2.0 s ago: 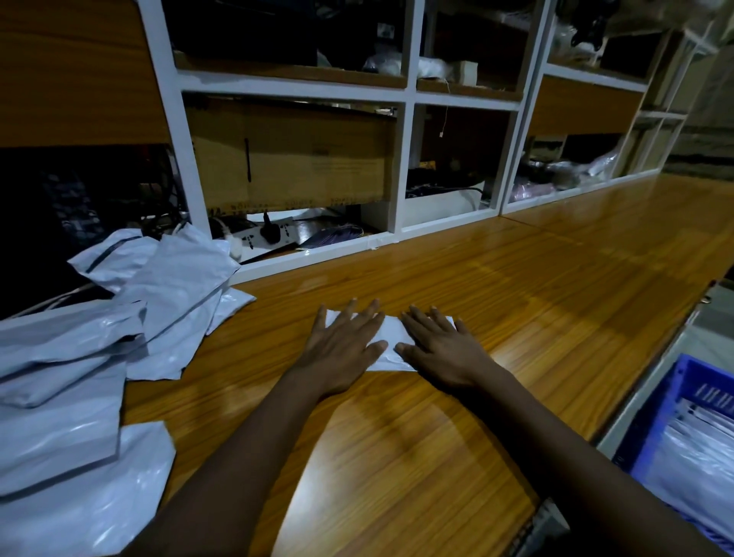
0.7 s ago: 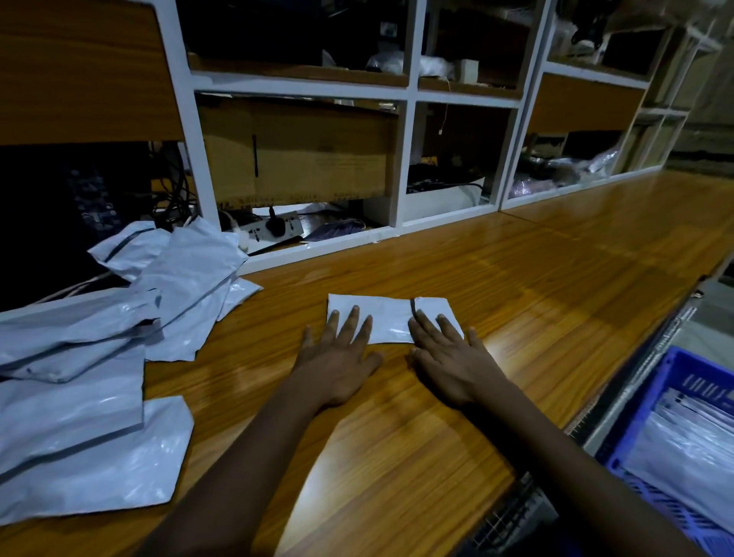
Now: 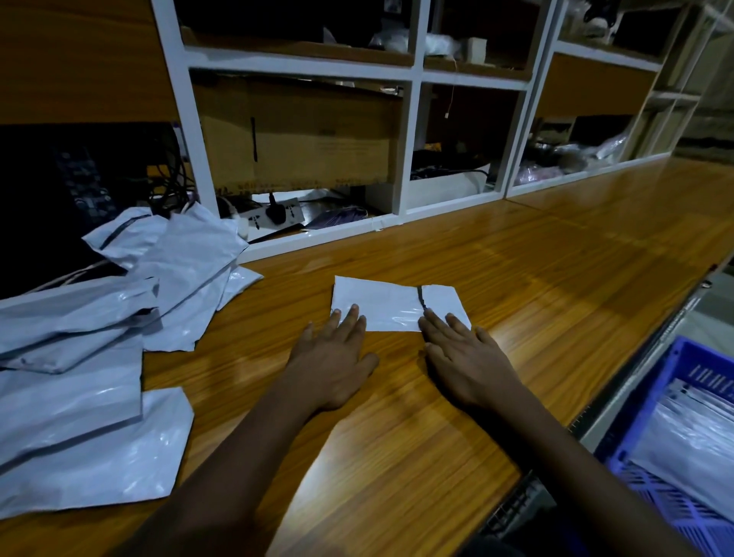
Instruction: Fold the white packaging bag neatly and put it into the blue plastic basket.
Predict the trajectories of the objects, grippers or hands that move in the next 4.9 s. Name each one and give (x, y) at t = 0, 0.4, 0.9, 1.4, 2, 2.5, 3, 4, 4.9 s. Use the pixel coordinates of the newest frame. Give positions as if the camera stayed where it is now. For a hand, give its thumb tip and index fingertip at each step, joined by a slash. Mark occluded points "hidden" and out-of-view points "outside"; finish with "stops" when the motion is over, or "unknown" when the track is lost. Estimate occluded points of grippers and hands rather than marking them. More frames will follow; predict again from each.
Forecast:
white packaging bag with black stripe: (398, 307) (396, 306) (394, 303) (395, 302) (393, 305) (393, 306) (393, 310) (408, 308) (692, 375)
left hand: (375, 349)/(365, 311) (382, 311)/(370, 279) (388, 298)/(391, 271) (394, 297)/(394, 272) (391, 305)/(371, 278) (383, 332)/(383, 322) (382, 321)/(383, 318) (392, 303)/(383, 304) (627, 309)/(627, 316)
right hand: (426, 348)/(420, 325) (419, 333)/(428, 320) (401, 300)/(405, 282) (398, 306)/(400, 278) (404, 314)/(408, 292) (408, 334)/(401, 319) (412, 328)/(413, 327) (410, 323)/(422, 307) (708, 323)/(694, 334)

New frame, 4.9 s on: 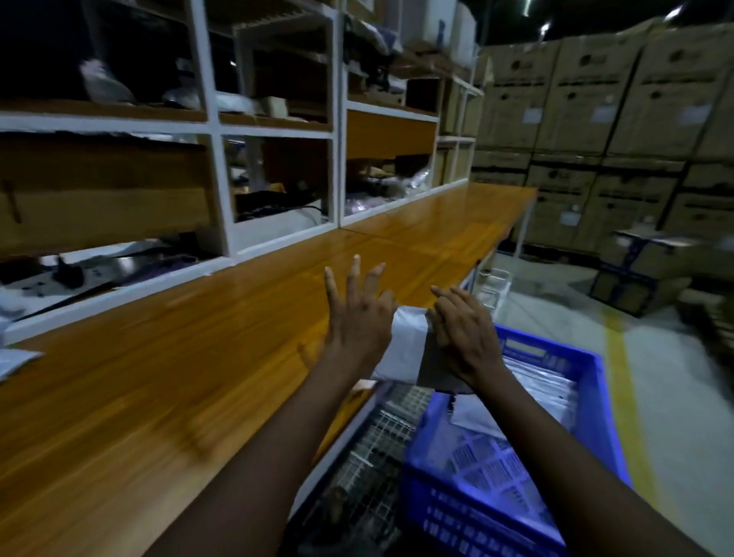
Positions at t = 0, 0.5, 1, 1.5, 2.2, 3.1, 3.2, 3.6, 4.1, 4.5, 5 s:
white packaging bag with black stripe: (411, 348) (517, 410) (510, 423) (509, 418) (491, 403) stops
white packaging bag: outside outside outside outside outside outside outside outside outside (97, 378) (198, 354)
left hand: (383, 308)/(385, 313) (499, 367)/(499, 365) (504, 393)/(504, 383) (492, 417)/(501, 367) (453, 324)/(436, 288) outside outside outside outside (158, 355)/(164, 347) (186, 364)/(184, 341)
right hand: (432, 307)/(434, 316) (541, 381)/(542, 391) (511, 428)/(520, 386) (513, 426)/(526, 376) (453, 326)/(463, 297) outside/(7, 387) outside/(16, 369) (31, 367)/(50, 341) (52, 363)/(48, 318) (187, 363)/(198, 346) (210, 352)/(224, 338)

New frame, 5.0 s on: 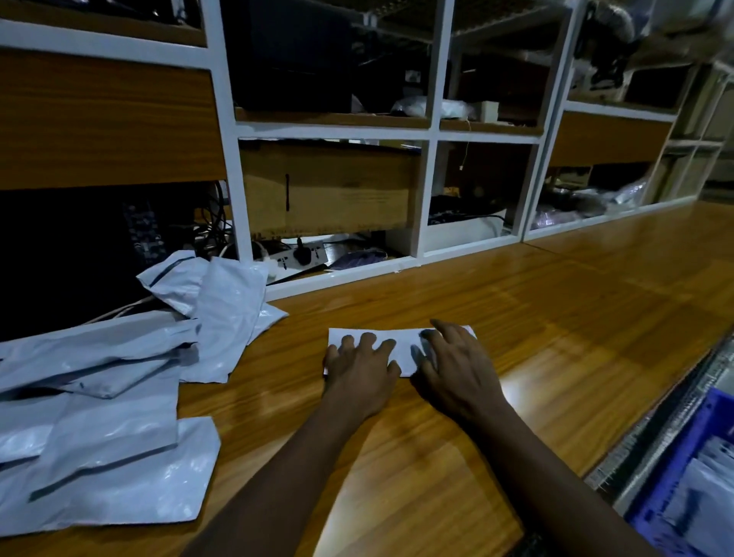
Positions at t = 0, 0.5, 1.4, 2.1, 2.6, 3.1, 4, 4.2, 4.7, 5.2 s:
white packaging bag: (401, 349) (410, 354) (415, 351) (415, 350) (412, 353) (410, 355) (416, 357) stops
left hand: (396, 357)/(392, 334) (402, 345)/(400, 320) (415, 353)/(412, 324) (413, 348)/(403, 322) (389, 341)/(374, 318) (374, 342)/(358, 320) (406, 341)/(401, 314) (412, 350)/(414, 324) (414, 353)/(406, 327) (399, 344)/(371, 325)
right hand: (419, 352)/(426, 340) (415, 356)/(419, 333) (419, 360)/(430, 356) (418, 348)/(431, 360) (432, 357)/(445, 368) (447, 356)/(454, 349) (429, 358)/(436, 350) (424, 351)/(422, 335) (421, 360)/(426, 345) (438, 352)/(458, 337)

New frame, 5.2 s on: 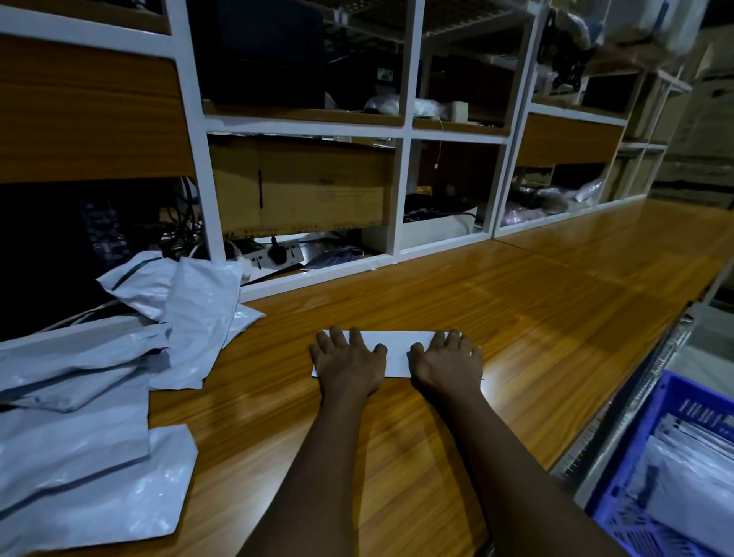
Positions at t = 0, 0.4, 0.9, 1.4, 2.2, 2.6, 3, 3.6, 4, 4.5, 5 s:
left hand: (379, 340)/(351, 323) (371, 340)/(353, 316) (389, 343)/(386, 324) (373, 341)/(355, 320) (393, 348)/(391, 327) (397, 359)/(380, 324) (389, 367)/(352, 322) (396, 375)/(396, 339) (356, 366)/(345, 336) (395, 395)/(389, 356) (392, 369)/(391, 337)
right hand: (418, 347)/(437, 331) (417, 343)/(438, 335) (395, 352)/(394, 342) (400, 355)/(410, 347) (395, 345)/(393, 332) (393, 352)/(395, 326) (404, 357)/(413, 330) (399, 378)/(397, 347) (454, 371)/(455, 352) (422, 394)/(424, 361) (404, 369)/(405, 345)

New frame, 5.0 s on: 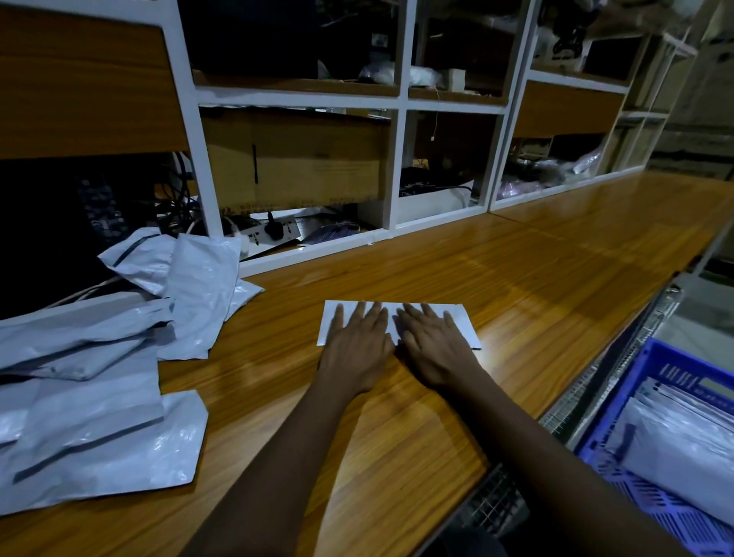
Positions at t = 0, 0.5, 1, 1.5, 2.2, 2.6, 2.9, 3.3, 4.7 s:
white packaging bag: (397, 324) (400, 324) (400, 325) (396, 324) (393, 330) (396, 328) (430, 338) (559, 368) (680, 473)
left hand: (388, 338)/(387, 308) (369, 329)/(363, 305) (393, 325)/(395, 304) (358, 309)/(348, 291) (383, 290)/(380, 288) (384, 294)/(382, 293) (420, 296)/(421, 295) (541, 320)/(539, 323) (653, 469)/(698, 418)
right hand: (400, 337)/(401, 315) (427, 334)/(430, 324) (403, 330)/(411, 321) (435, 325)/(440, 314) (406, 293)/(413, 292) (415, 299)/(421, 294) (458, 301)/(446, 302) (610, 320)/(595, 342) (696, 497)/(726, 435)

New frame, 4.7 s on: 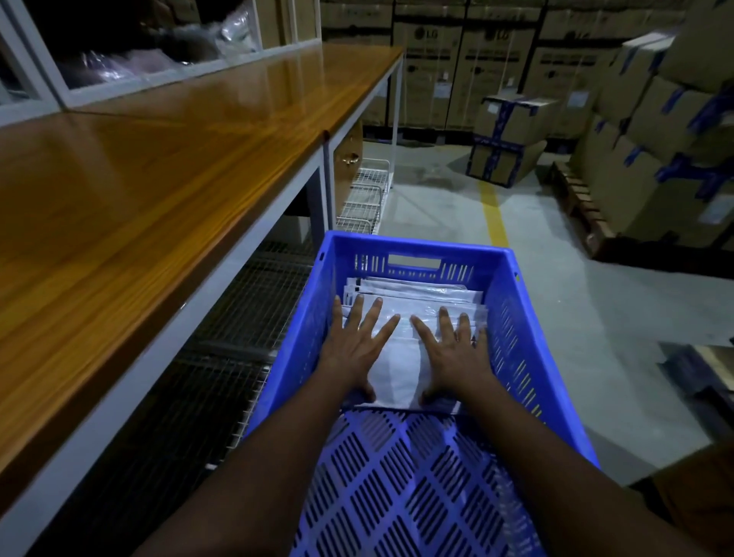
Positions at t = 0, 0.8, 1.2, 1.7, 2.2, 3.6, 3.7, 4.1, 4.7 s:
white packaging bag: (404, 363) (385, 345) stops
left hand: (375, 390)/(393, 307) (394, 340)/(388, 262) outside unknown
right hand: (415, 395)/(418, 311) (407, 328)/(420, 276) (42, 327)/(132, 193) unknown

